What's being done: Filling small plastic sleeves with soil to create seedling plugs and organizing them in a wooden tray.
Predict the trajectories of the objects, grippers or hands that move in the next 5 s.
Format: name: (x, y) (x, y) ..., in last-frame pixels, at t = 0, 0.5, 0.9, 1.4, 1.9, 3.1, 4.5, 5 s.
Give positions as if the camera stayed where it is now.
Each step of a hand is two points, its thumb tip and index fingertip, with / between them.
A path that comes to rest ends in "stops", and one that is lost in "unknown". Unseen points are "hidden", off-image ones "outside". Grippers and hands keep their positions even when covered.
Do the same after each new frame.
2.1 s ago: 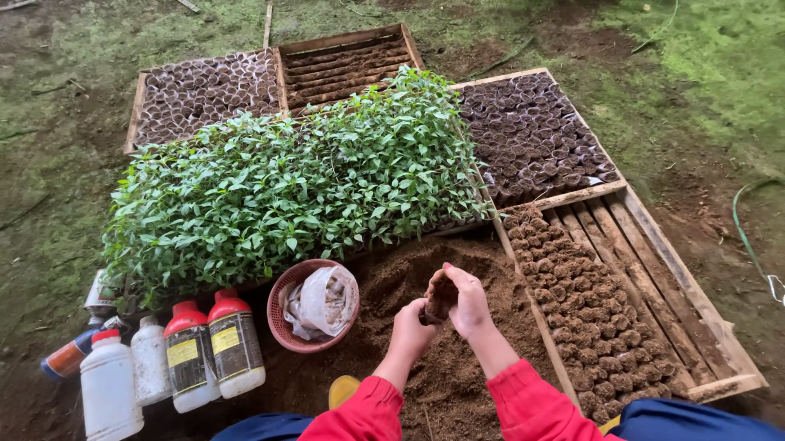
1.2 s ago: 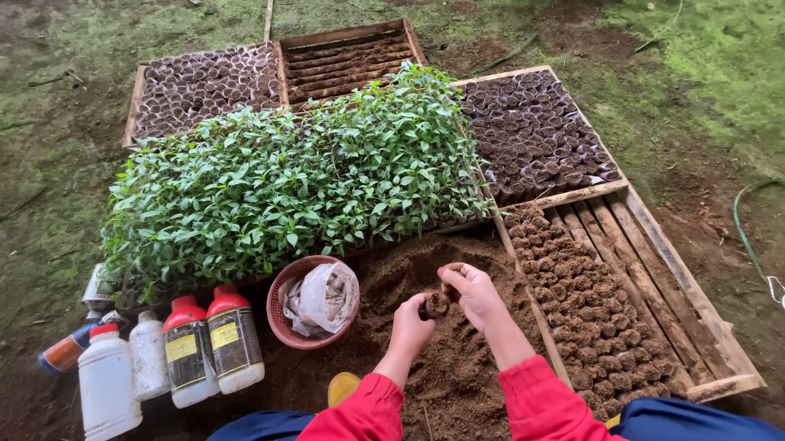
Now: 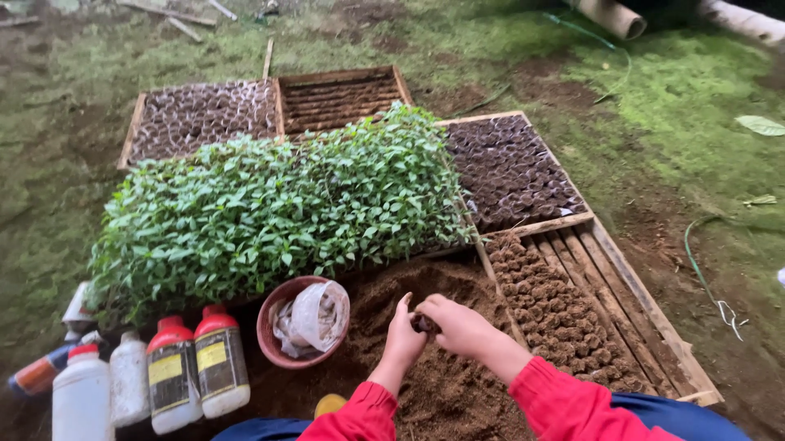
small plastic sleeve: (423, 322) (467, 330) (491, 331) (508, 311) (581, 308) (623, 380) hidden hidden
left hand: (424, 336)/(409, 294) (410, 334)/(409, 295) (395, 336)/(405, 312) (436, 333)/(438, 325) (451, 323)/(452, 311) (557, 357)/(565, 354) unknown
right hand: (443, 333)/(419, 311) (477, 335)/(469, 329) (498, 335)/(493, 330) (522, 315)/(512, 314) (596, 320)/(587, 314) (642, 388)/(629, 376) (534, 389)/(531, 385) (451, 383)/(444, 378)

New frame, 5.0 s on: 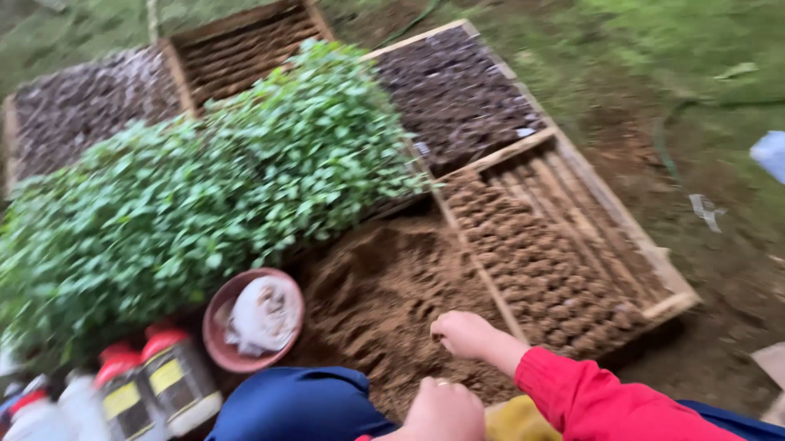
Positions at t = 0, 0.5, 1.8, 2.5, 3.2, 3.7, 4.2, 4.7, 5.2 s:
small plastic sleeve: hidden hidden hidden (333, 266) (363, 247) (361, 243) (363, 234) (359, 244) (364, 248)
bunch of empty plastic sleeves: hidden hidden hidden (321, 270) (324, 259) stops
right hand: (447, 341)/(440, 337) (341, 312)/(336, 312) (309, 295)/(308, 296) (347, 266)/(328, 254) (369, 254)/(355, 225) (369, 248)/(365, 220) (369, 252)/(361, 219) (375, 249)/(374, 245) (376, 257)/(378, 252)

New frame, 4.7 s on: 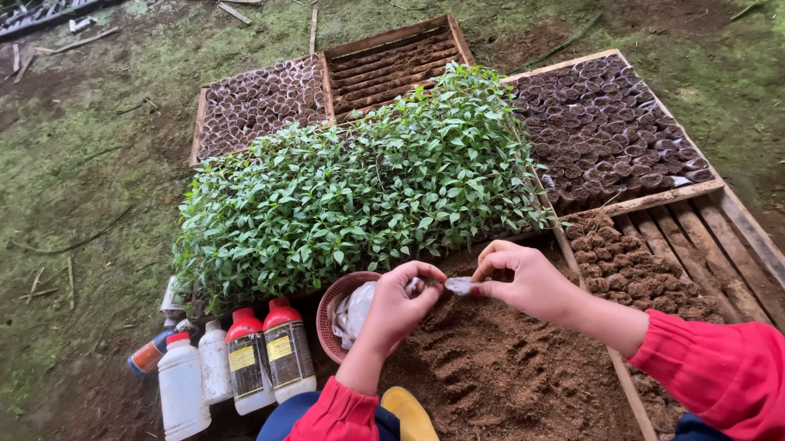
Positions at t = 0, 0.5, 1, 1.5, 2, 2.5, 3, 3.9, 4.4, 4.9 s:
bunch of empty plastic sleeves: (413, 287) (416, 292) (424, 296) (427, 293) (437, 290) (439, 290) (441, 291) hidden hidden hidden
left hand: (444, 290)/(445, 279) (450, 297)/(446, 287) (452, 297)/(450, 297) (453, 301)/(448, 292) (442, 289)/(453, 285) (448, 297)/(454, 296) (446, 300)/(449, 297) (446, 297)/(449, 294) (449, 303)/(456, 294) (453, 309)/(460, 296)
right hand: (475, 293)/(476, 289) (474, 301)/(478, 297) (467, 304)/(473, 296) (472, 296)/(470, 297) (472, 276)/(472, 274) (480, 339)/(494, 322) (489, 344)/(489, 334) (457, 295)/(463, 294) (479, 241)/(472, 255) (480, 241)/(474, 272)

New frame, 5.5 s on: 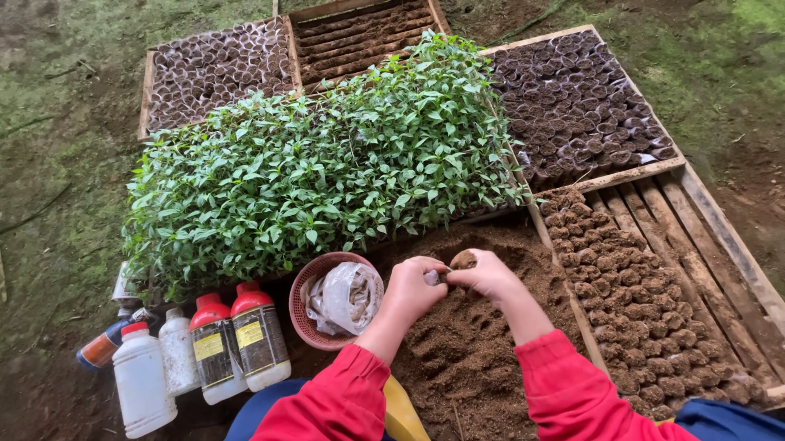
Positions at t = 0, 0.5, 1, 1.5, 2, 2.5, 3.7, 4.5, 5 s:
small plastic sleeve: (437, 278) (438, 274) (443, 271) (447, 267) (447, 272) (448, 272) (439, 266) (451, 273) (459, 275)
bunch of empty plastic sleeves: hidden hidden (429, 272) (419, 269) (431, 277) (433, 278) (427, 277) (433, 284) (443, 285)
left hand: (440, 290)/(445, 271) (441, 286)/(446, 267) (444, 285)/(443, 265) (442, 280)/(447, 257) (457, 293)/(457, 278) (453, 293)/(453, 275) (456, 277)/(454, 259) (468, 295)/(464, 273) (464, 297)/(461, 277)
right hand: (445, 281)/(453, 270) (457, 233)/(462, 246) (467, 236)/(467, 239) (456, 268)/(456, 259) (457, 265)/(461, 254) (474, 216)/(467, 229) (460, 266)/(455, 250) (473, 330)/(473, 324) (500, 210)/(490, 226)

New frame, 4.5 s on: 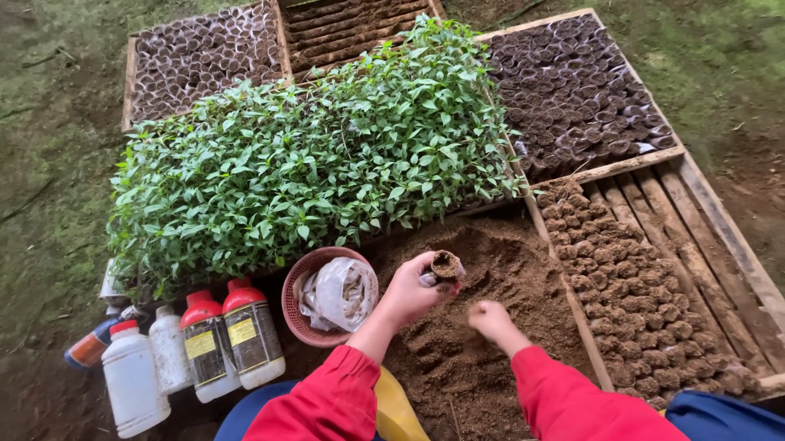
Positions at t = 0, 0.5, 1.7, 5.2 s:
small plastic sleeve: (445, 268) (453, 270) (476, 295) (649, 228)
bunch of empty plastic sleeves: (427, 279) (437, 280) hidden (495, 331)
left hand: (462, 290)/(458, 268) (458, 292)/(455, 271) (493, 311)/(490, 280) (481, 303)/(506, 337)
right hand: (467, 322)/(467, 316) (495, 203)/(485, 220) (515, 308)/(480, 264) (664, 234)/(645, 227)

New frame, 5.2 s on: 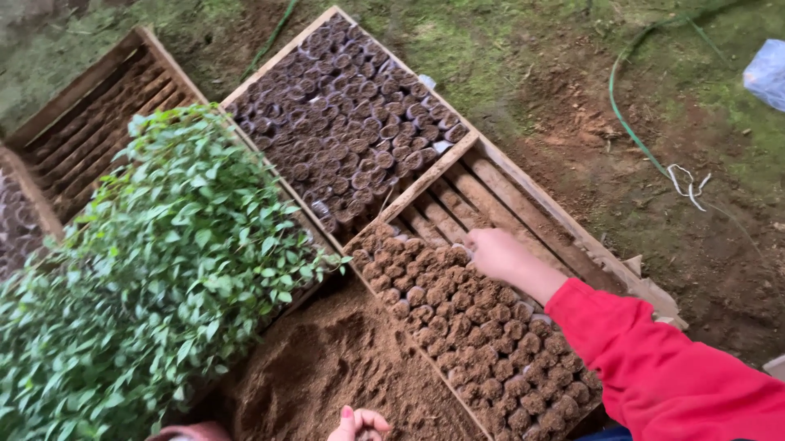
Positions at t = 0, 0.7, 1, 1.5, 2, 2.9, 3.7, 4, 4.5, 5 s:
bunch of empty plastic sleeves: (368, 435) hidden hidden hidden hidden outside hidden hidden hidden hidden
left hand: (342, 411)/(384, 431) outside outside outside outside outside outside outside outside outside
right hand: (480, 255)/(465, 248) outside outside outside outside outside outside (394, 431)/(387, 422) (332, 400)/(324, 421) outside

